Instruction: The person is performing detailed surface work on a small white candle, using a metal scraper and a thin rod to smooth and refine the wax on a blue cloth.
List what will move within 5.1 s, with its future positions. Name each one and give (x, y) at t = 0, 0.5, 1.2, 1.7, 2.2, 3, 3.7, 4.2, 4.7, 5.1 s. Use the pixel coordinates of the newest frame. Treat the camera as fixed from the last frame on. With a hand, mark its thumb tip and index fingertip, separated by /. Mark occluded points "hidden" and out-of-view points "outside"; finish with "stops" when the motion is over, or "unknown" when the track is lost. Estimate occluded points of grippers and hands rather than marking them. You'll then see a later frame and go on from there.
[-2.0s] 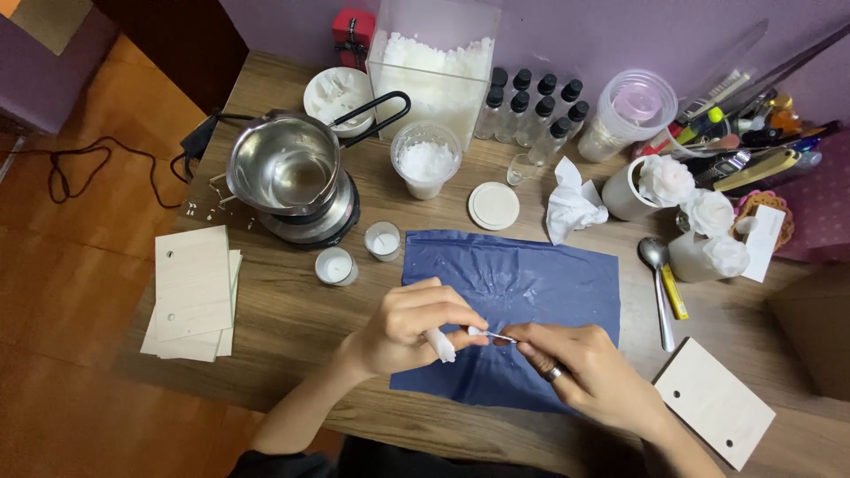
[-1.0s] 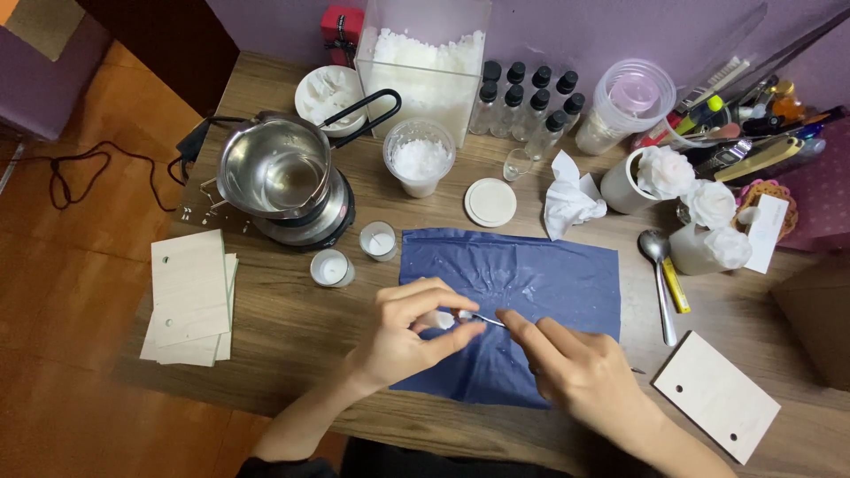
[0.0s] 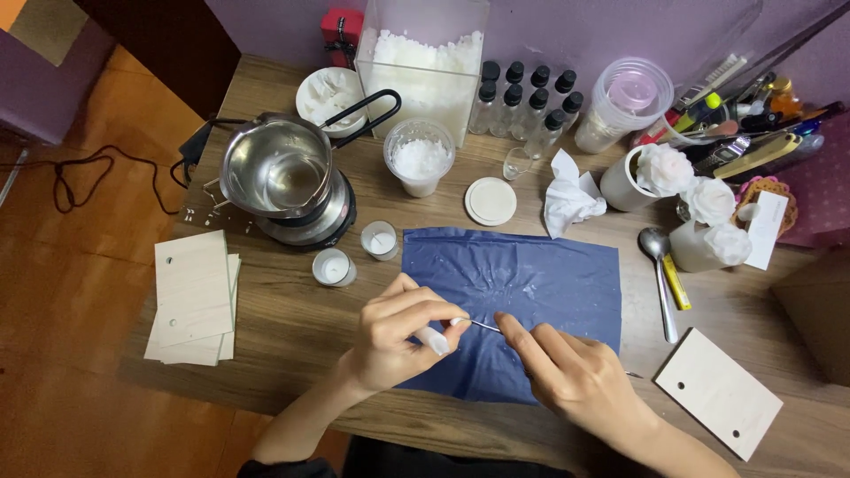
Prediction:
small white taper candle: (432, 340) (413, 324) (230, 152) (355, 261) (440, 317) (362, 282) (260, 171) (506, 300) stops
thin metal scraper rod: (525, 340) (517, 322) (527, 330) (528, 330) (533, 333) (533, 325) (562, 305) (583, 282) (590, 291) (590, 291)
left hand: (466, 316)/(462, 321) (435, 301)/(435, 302) (270, 157)/(256, 162) (399, 270)/(399, 256) (472, 309)/(473, 299) (376, 241)/(372, 255) (285, 176)/(295, 162) (512, 308)/(520, 298) (496, 303)/(490, 305) (501, 317)/(491, 301)
right hand: (548, 337)/(502, 319) (548, 337)/(495, 305) (531, 330)/(501, 309) (535, 333)/(500, 308) (536, 334)/(505, 309) (542, 329)/(509, 300) (560, 317)/(552, 297) (576, 281)/(578, 268) (542, 306)/(539, 295) (525, 309)/(525, 299)

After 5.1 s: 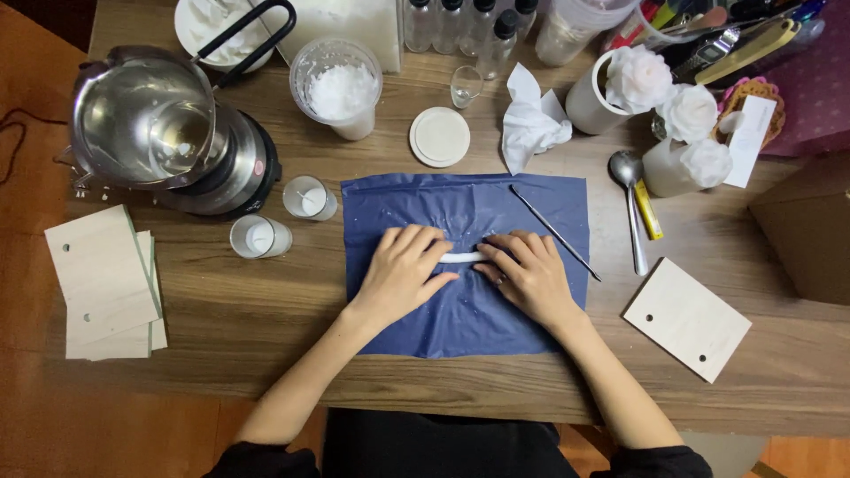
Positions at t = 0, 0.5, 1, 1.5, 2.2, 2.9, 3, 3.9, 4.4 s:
right hand: (482, 260)/(481, 249) (478, 260)/(478, 251) (464, 258)/(467, 256) (464, 264)/(461, 253) (470, 269)/(466, 261) (480, 275)/(470, 267) (484, 277)/(471, 267) (465, 276)/(462, 266) (470, 276)/(469, 265)

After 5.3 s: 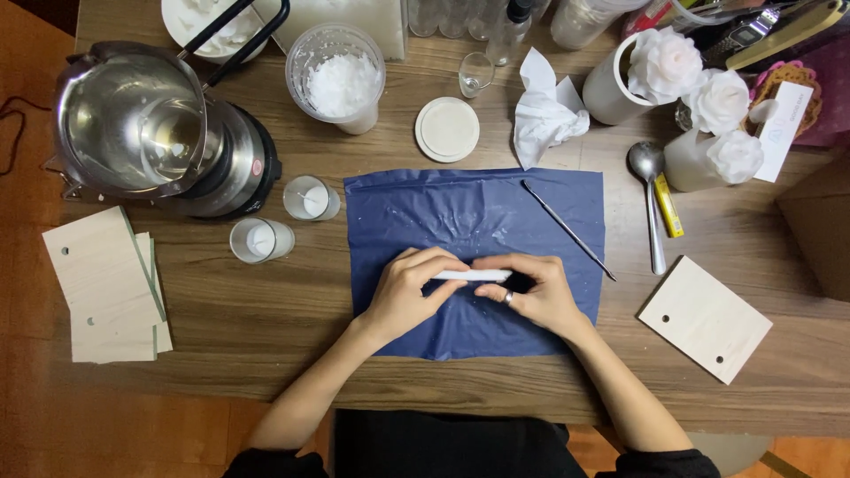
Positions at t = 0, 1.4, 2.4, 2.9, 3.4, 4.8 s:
small white taper candle: (471, 275) (464, 274) (469, 265) (455, 286) (467, 272) (468, 266)
steel melting pot with black handle: (134, 119) (134, 119) (134, 119) (134, 119) (154, 115) (509, 179)
left hand: (464, 281)/(470, 272) (462, 279)/(471, 266) (454, 274)/(457, 264) (441, 284)/(428, 291) (449, 284)/(441, 265) (438, 279)/(440, 261)
right hand: (476, 286)/(476, 269) (481, 285)/(479, 266) (480, 275)/(480, 263) (432, 244)/(446, 243) (249, 97)/(168, 24) (553, 237)/(582, 208)

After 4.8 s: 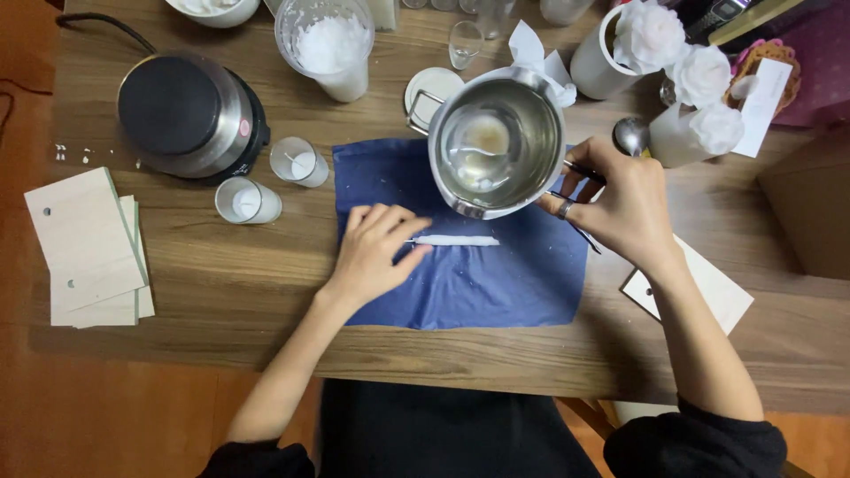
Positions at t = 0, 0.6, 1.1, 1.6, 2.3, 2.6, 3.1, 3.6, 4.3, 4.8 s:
thin metal scraper rod: (579, 231) hidden hidden hidden hidden hidden (555, 203) (543, 209) (523, 218) (519, 223)
steel melting pot with black handle: (497, 142) (493, 154) (473, 161) (456, 168) (458, 169) (454, 169) (448, 170) stops
left hand: (426, 248)/(428, 229) (440, 248)/(439, 230) (422, 239)/(419, 232) (416, 237)/(409, 233) (395, 178)/(374, 134) (405, 175)/(399, 148) (400, 176)/(397, 153) (397, 176)/(394, 153) (400, 180)/(397, 157) (400, 179)/(399, 158)
right hand: (540, 201)/(568, 172) (527, 206)/(558, 181) (509, 206)/(537, 183) (496, 207)/(521, 185) (496, 208)/(517, 181) (503, 203)/(521, 162) (590, 191)/(590, 201) (601, 218)/(608, 216) (565, 231)/(532, 216) (546, 234)/(519, 227)

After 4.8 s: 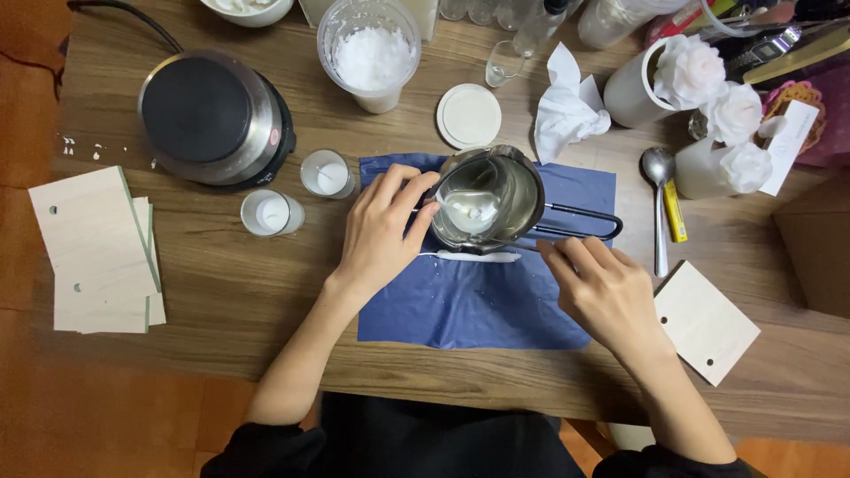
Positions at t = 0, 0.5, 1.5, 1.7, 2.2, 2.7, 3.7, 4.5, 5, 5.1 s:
thin metal scraper rod: (552, 251) (540, 229) (530, 225) (548, 212) (566, 188) (534, 122) (252, 28) (396, 213) (444, 200) (444, 203)
steel melting pot with black handle: (485, 199) (485, 197) (484, 198) (485, 195) (476, 195) (403, 145) (167, 82) (141, 90) stops
small glass votive candle: (271, 212) (271, 212) (271, 212) (271, 212) (271, 212) (271, 212) (273, 212) (294, 258) stops
left hand: (437, 201)/(438, 180) (437, 202)/(437, 179) (437, 202)/(438, 179) (435, 201)/(435, 176) (427, 200)/(426, 168) (268, 190)/(236, 126) (295, 228)/(242, 213) (245, 218)/(139, 190) (277, 183)/(105, 172) (276, 184)/(102, 176)
right hand: (579, 264)/(552, 255) (578, 243)/(548, 229) (559, 244)/(538, 228) (554, 219)/(569, 206) (550, 220)/(571, 183) (508, 181)/(540, 117) (275, 95)/(277, 22) (384, 186)/(396, 185) (432, 167)/(447, 173) (432, 167)/(446, 173)

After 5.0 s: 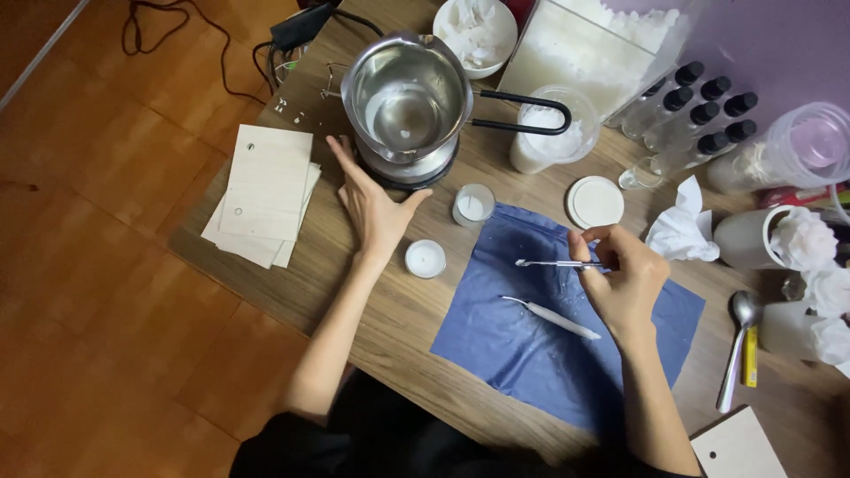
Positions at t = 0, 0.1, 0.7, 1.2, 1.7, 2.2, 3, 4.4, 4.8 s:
thin metal scraper rod: (574, 264) (573, 267) (560, 257) (561, 263) (549, 266) (537, 278) (564, 290) (571, 307) (574, 315)
left hand: (425, 197)/(327, 140) (425, 197)/(324, 143) (424, 202)/(328, 151) (427, 205)/(332, 160) (409, 206)/(311, 161) (468, 273)/(475, 249) (522, 284)/(527, 273) (520, 301)/(522, 306) (521, 326)/(522, 318)
right hand: (574, 234)/(585, 244) (575, 234)/(585, 244) (562, 247)/(579, 243) (566, 258)/(583, 246) (553, 273)/(565, 247) (552, 287)/(562, 282) (586, 296)/(595, 301) (597, 310)/(602, 316) (598, 318)/(606, 322)

